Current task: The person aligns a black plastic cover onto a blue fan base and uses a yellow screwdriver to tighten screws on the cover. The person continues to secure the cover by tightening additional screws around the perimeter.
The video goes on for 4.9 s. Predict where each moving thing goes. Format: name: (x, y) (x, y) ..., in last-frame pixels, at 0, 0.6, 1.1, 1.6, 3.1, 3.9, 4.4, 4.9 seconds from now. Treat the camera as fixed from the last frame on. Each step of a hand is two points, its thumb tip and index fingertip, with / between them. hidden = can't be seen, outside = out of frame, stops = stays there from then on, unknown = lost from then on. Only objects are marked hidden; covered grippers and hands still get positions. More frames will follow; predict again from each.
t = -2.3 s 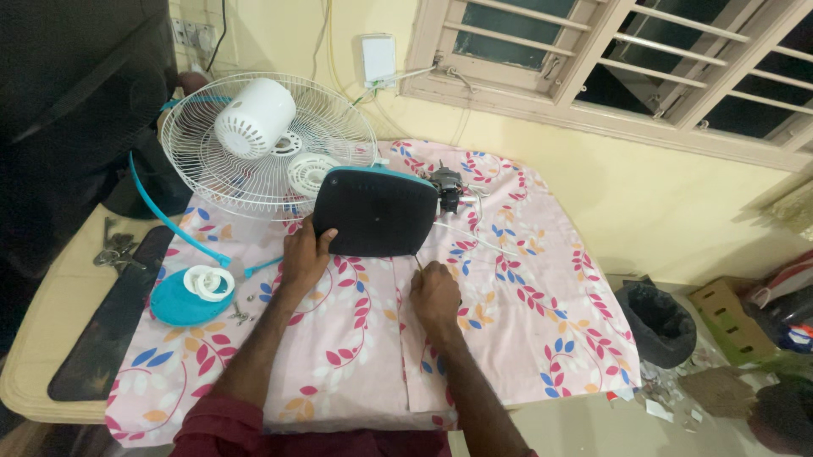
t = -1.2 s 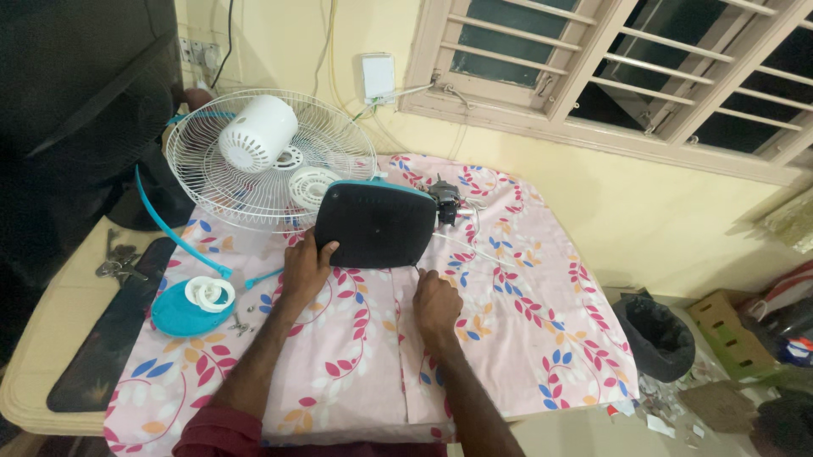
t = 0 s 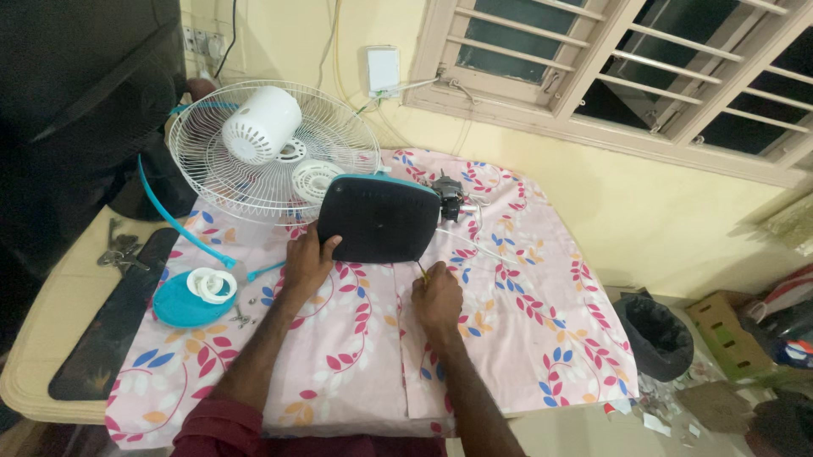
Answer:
yellow screwdriver: (423, 274) (423, 273) (423, 273) (424, 268) (422, 270) (468, 264) (455, 283) (455, 283)
right hand: (420, 279)/(431, 276) (422, 278)/(429, 274) (422, 277)/(432, 272) (424, 268)/(433, 272) (421, 277)/(430, 273) (468, 267)/(475, 268) (472, 304)/(471, 294) (435, 292)/(435, 282)

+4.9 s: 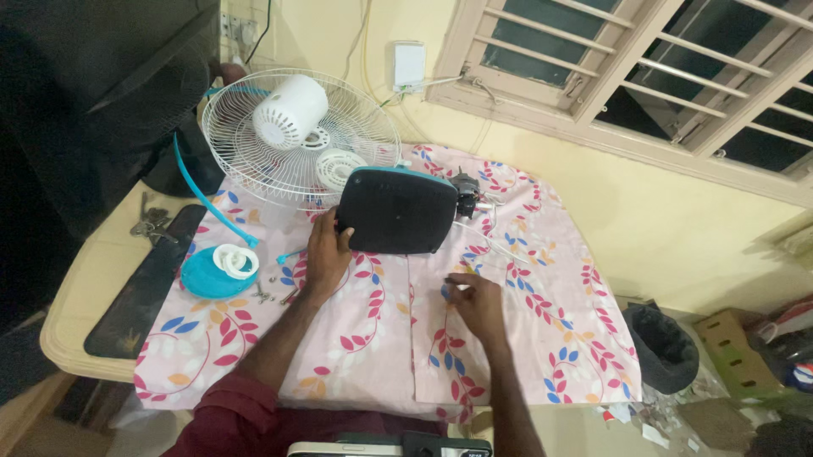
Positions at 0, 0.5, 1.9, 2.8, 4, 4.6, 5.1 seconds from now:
left hand: (350, 229)/(338, 206) (346, 225)/(340, 206) (353, 230)/(354, 227) (354, 231)/(354, 226) (354, 232)/(352, 229) (354, 252)/(358, 227) (353, 249)/(355, 222)
right hand: (449, 287)/(450, 278) (368, 258)/(366, 248) (359, 258)/(364, 248) (359, 258)/(362, 249) (360, 254)/(362, 250) stops

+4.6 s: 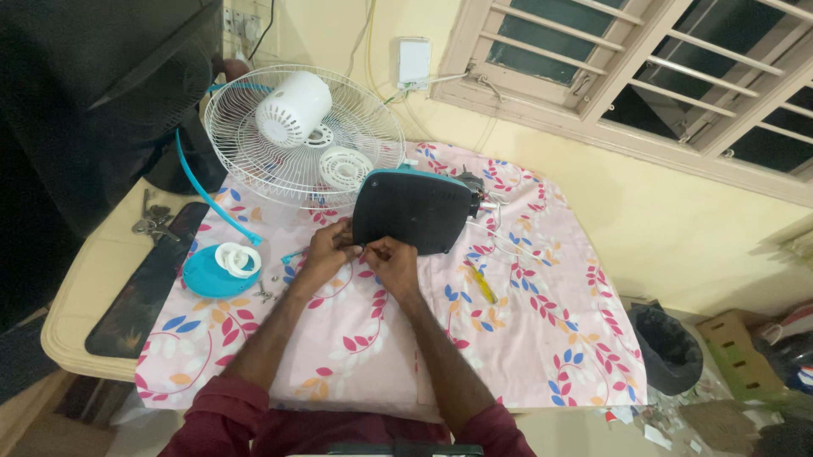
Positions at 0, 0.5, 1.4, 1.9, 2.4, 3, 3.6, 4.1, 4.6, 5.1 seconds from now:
yellow screwdriver: (483, 283) (483, 283) (483, 283) (483, 283) (483, 283) (483, 283) (483, 283) (483, 283) (475, 276) (401, 265)
right hand: (367, 251)/(368, 248) (367, 250)/(367, 246) (366, 248)/(366, 240) (367, 248)/(368, 242) (365, 249)/(364, 242) (363, 249)/(362, 241) (365, 246)/(368, 241) (368, 246)/(367, 251) (481, 285)/(492, 271) (412, 282)/(415, 277)

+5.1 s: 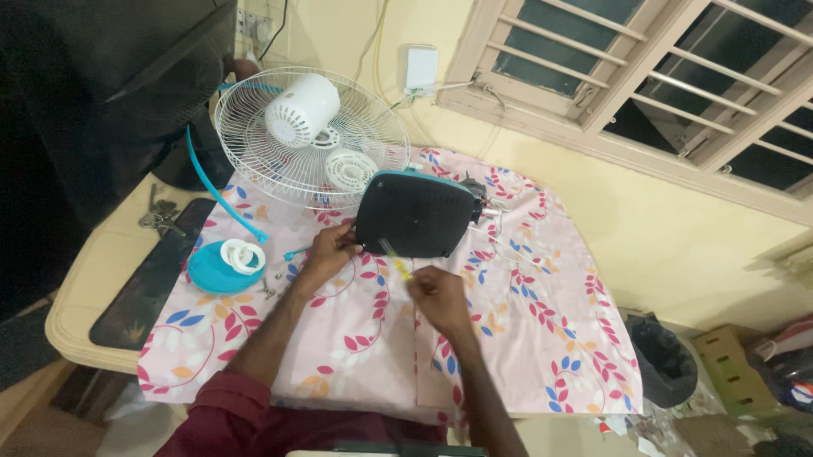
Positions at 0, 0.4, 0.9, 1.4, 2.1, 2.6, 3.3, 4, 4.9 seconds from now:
yellow screwdriver: (401, 268) (383, 270) (382, 270) (382, 269) (376, 263) (377, 263) (377, 266) (375, 262) (370, 263)
right hand: (412, 285)/(415, 281) (387, 288)/(391, 278) (385, 287)/(389, 278) (386, 285)/(390, 279) (378, 282)/(378, 265) (375, 273)/(380, 260) (373, 277)/(392, 277) (375, 270)/(386, 270) (363, 266)/(379, 265)

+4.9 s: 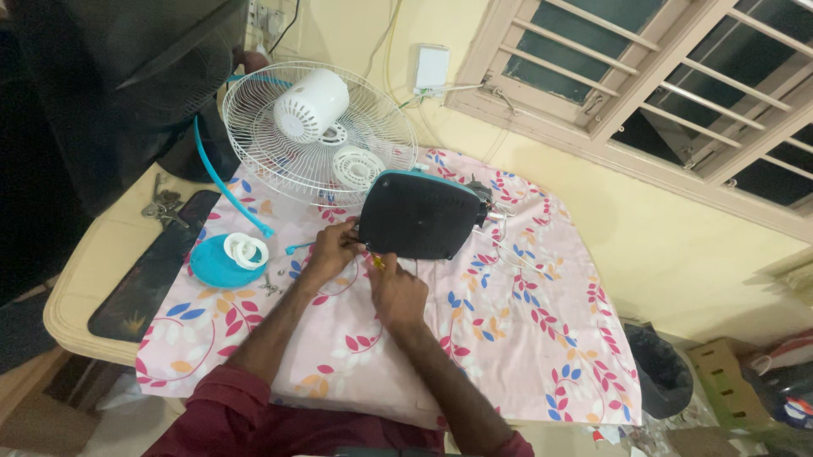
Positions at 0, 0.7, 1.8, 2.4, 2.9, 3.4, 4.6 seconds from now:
right hand: (369, 266)/(385, 266) (369, 273)/(390, 262) (380, 274)/(388, 277) (383, 268)/(401, 264) (379, 277)/(384, 275) stops

